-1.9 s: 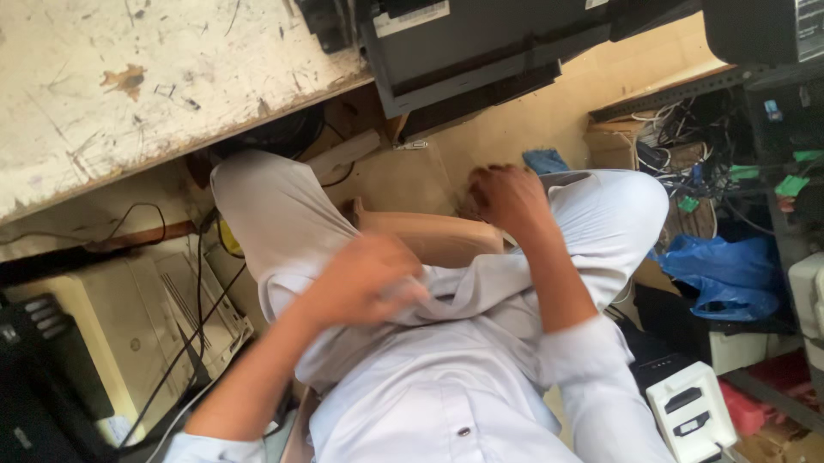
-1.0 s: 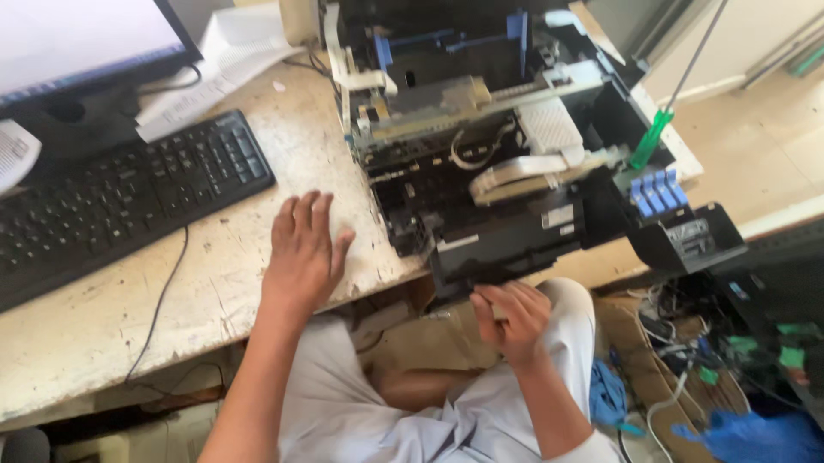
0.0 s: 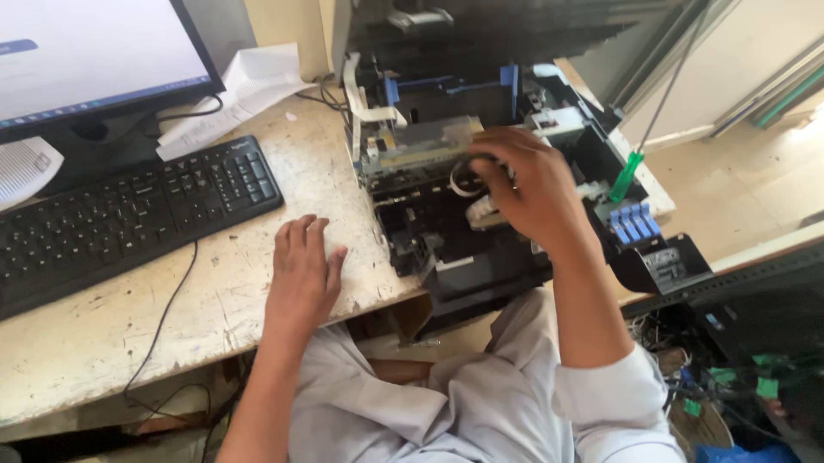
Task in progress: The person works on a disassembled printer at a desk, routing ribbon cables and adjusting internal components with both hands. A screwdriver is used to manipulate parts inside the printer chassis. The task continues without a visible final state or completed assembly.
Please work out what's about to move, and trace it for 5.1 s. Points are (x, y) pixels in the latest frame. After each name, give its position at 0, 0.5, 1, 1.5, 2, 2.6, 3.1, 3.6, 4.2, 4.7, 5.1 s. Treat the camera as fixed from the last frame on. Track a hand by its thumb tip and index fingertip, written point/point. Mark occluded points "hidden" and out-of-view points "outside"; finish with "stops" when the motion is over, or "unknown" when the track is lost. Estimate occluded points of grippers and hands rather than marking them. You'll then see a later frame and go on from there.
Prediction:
white folded ribbon cable: (375, 114) (375, 114) (376, 130) (376, 112) (370, 131) (372, 139) (376, 135) (374, 138) (375, 130) (383, 132) (381, 135)
black power cord: (330, 98) (330, 98) (330, 98) (330, 98) (330, 98) (330, 98) (330, 98) (330, 98) (330, 98) (358, 108) (356, 103)
left hand: (341, 254)/(325, 224) (383, 180)/(380, 150) (391, 185)/(397, 167) (394, 190)/(396, 170) (396, 153)/(392, 147) (397, 163)/(393, 158) (398, 168)/(392, 164) (396, 189)/(402, 170) (389, 182)/(393, 172) (368, 119)/(381, 127) (368, 114)/(378, 117)
right hand: (476, 167)/(474, 143) (430, 164)/(423, 152) (420, 153)/(412, 146) (428, 140)/(420, 128) (413, 158)/(409, 150) (412, 158)/(406, 149) (415, 150)/(415, 137) (424, 153)/(416, 144) (420, 141)/(419, 132) stops

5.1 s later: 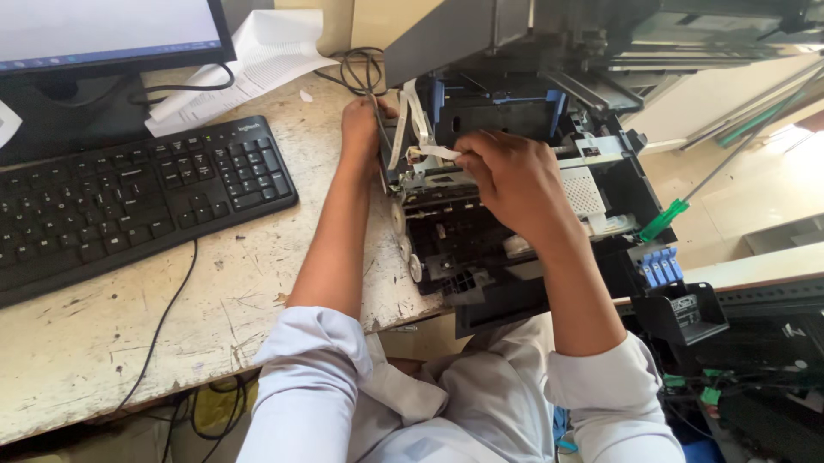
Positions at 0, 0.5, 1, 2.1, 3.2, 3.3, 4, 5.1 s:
black power cord: (366, 86) (352, 93) (340, 112) stops
left hand: (375, 99)/(386, 105) (357, 106)/(340, 85) (443, 202)/(442, 174) (437, 206)/(447, 194) (437, 206)/(447, 193) (437, 205)/(447, 193) (434, 205)/(448, 192) (441, 206)/(449, 195)

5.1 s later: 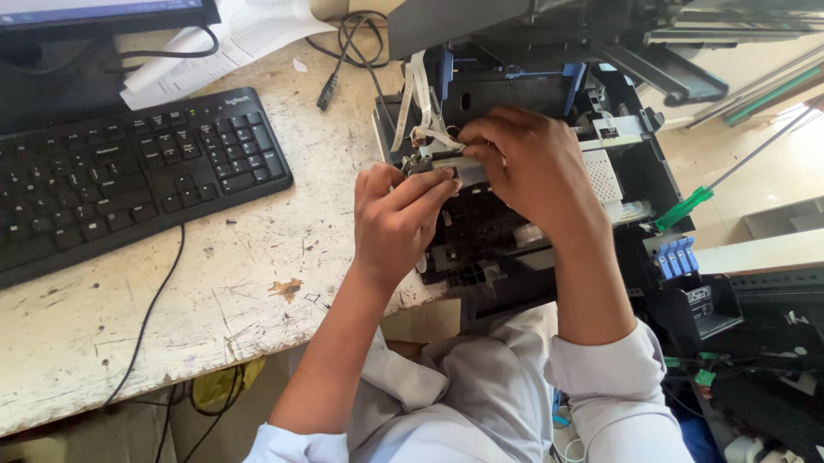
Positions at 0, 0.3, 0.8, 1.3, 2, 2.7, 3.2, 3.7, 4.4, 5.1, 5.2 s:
black disassembled printer: (525, 152) (525, 152) (525, 152) (536, 156) (547, 170) (549, 181) (548, 184) (545, 187) (551, 176) stops
white folded ribbon cable: (438, 136) (440, 140) (477, 174) stops
narrow white ribbon cable: (403, 113) (403, 113) (403, 113) (403, 113) (403, 113) (436, 163) (443, 153) (440, 173) (448, 172) (463, 172) (460, 173)
left hand: (446, 192)/(454, 180) (448, 194)/(456, 187) (398, 167)/(403, 152) (410, 194)/(416, 168) (432, 240)/(435, 214) (428, 171)/(426, 171) (427, 147)/(416, 147) (436, 165)/(428, 169) (440, 192)/(437, 185) (454, 182)/(451, 192) (457, 182)/(453, 197)
right hand: (470, 146)/(469, 137) (472, 150)/(472, 142) (450, 313)/(498, 279) (470, 294)/(482, 274) (533, 303)/(546, 277) (550, 280)/(549, 271) (551, 281)/(552, 272) (555, 285)/(569, 282) (556, 274)/(555, 265) stops

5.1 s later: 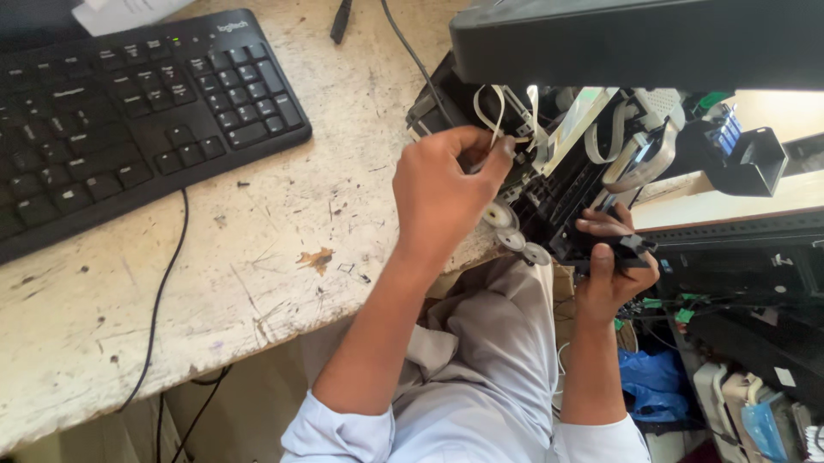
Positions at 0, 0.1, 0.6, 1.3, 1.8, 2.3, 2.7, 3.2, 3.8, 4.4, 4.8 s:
black disassembled printer: (586, 129) (588, 129) (599, 136) (605, 141) (610, 138) (615, 133) (596, 114) stops
narrow white ribbon cable: (497, 122) (488, 112) (470, 83) (464, 80) (463, 92) (467, 105) (464, 114) (461, 111) (465, 97) stops
left hand: (510, 140)/(497, 150) (511, 140)/(499, 157) (521, 136)/(513, 148) (519, 136)/(509, 148) (521, 135)/(514, 158) (527, 139)/(521, 154) (525, 148)/(521, 147) (522, 145)/(519, 153) (523, 142)/(513, 160) stops
right hand: (600, 239)/(590, 228) (599, 237)/(589, 228) (601, 236)/(595, 225) (601, 237)/(596, 227) (605, 236)/(599, 227) (607, 239)/(605, 225) (619, 182)/(629, 159) (565, 152)/(544, 120) (573, 158)/(557, 124) (570, 156)/(556, 118) (566, 155)/(555, 119)

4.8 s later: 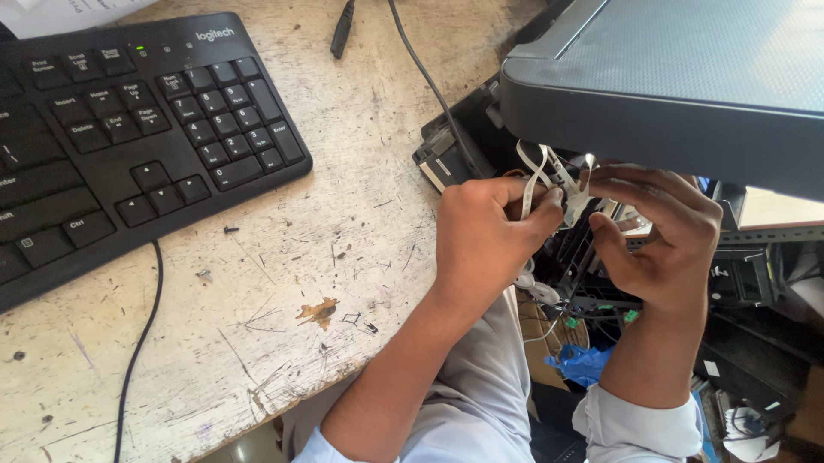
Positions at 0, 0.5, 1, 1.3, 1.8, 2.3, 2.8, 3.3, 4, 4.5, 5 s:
white folded ribbon cable: (575, 199) (578, 199) (585, 199) (586, 200) (579, 200) (564, 196) (568, 200) (589, 203) (564, 199) (565, 200) (559, 188)
narrow white ribbon cable: (532, 183) (532, 182) (530, 183) (531, 184) (531, 185) (529, 182) (545, 193) (521, 184) (524, 185) (538, 200) (519, 174)
left hand: (557, 196)/(539, 220) (557, 197)/(549, 204) (555, 193)/(548, 201) (554, 195)/(541, 214) (561, 206)/(554, 202) (536, 216)/(525, 209) (541, 234)/(519, 227) (535, 207)/(527, 221) (545, 216)/(536, 224) (546, 257)/(527, 254) (542, 209)/(533, 213)
right hand: (598, 216)/(594, 181) (599, 216)/(596, 181) (596, 212)/(595, 180) (594, 216)/(597, 181) (595, 221)/(594, 183) (604, 230)/(600, 189) (609, 237)/(611, 198) (579, 274)/(618, 236) (602, 226)/(607, 200) (610, 206)/(599, 194) (603, 194)/(590, 180)

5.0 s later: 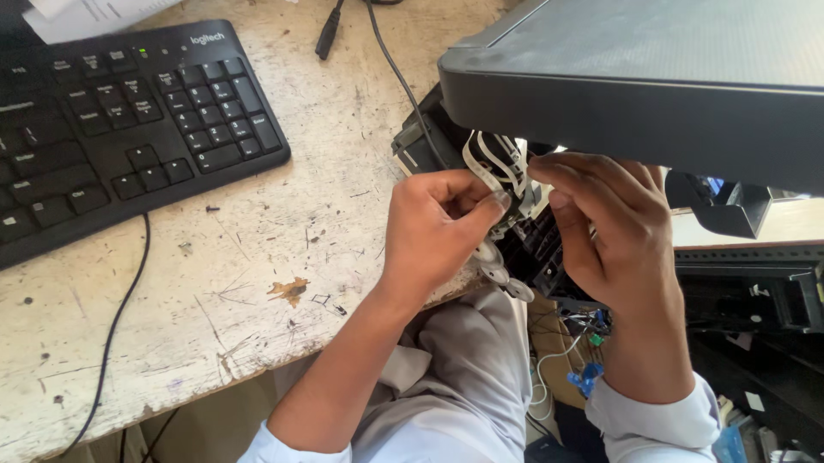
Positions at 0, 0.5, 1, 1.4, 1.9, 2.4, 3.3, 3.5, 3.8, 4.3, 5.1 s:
black disassembled printer: (577, 161) (577, 161) (577, 161) (577, 161) (577, 161) (577, 161) (577, 161) (577, 161) (577, 161) (563, 118) (568, 103)
white folded ribbon cable: (525, 184) (522, 181) (521, 183) (520, 181) (518, 183) (518, 183) (526, 178) (537, 180) (568, 202) (511, 148) (511, 148)
narrow white ribbon cable: (479, 168) (485, 172) (487, 173) (488, 173) (487, 174) (487, 171) (480, 159) (487, 160) (496, 165) (411, 125) (411, 125)
left hand: (500, 202)/(495, 207) (501, 200)/(492, 208) (505, 201)/(491, 217) (503, 202)/(498, 214) (503, 202)/(496, 213) (506, 205)/(503, 206) (505, 202)/(494, 213) (522, 201)/(511, 214) (503, 214)/(497, 211) (375, 179)/(347, 138) (315, 3)/outside
right hand: (554, 186)/(538, 171) (555, 183)/(539, 165) (552, 182)/(540, 165) (566, 178)/(542, 165) (557, 179)/(539, 168) (553, 182)/(538, 166) (567, 185)/(549, 170) (587, 201)/(577, 187) (640, 244)/(643, 226) (576, 345)/(613, 294) (528, 296)/(561, 272)

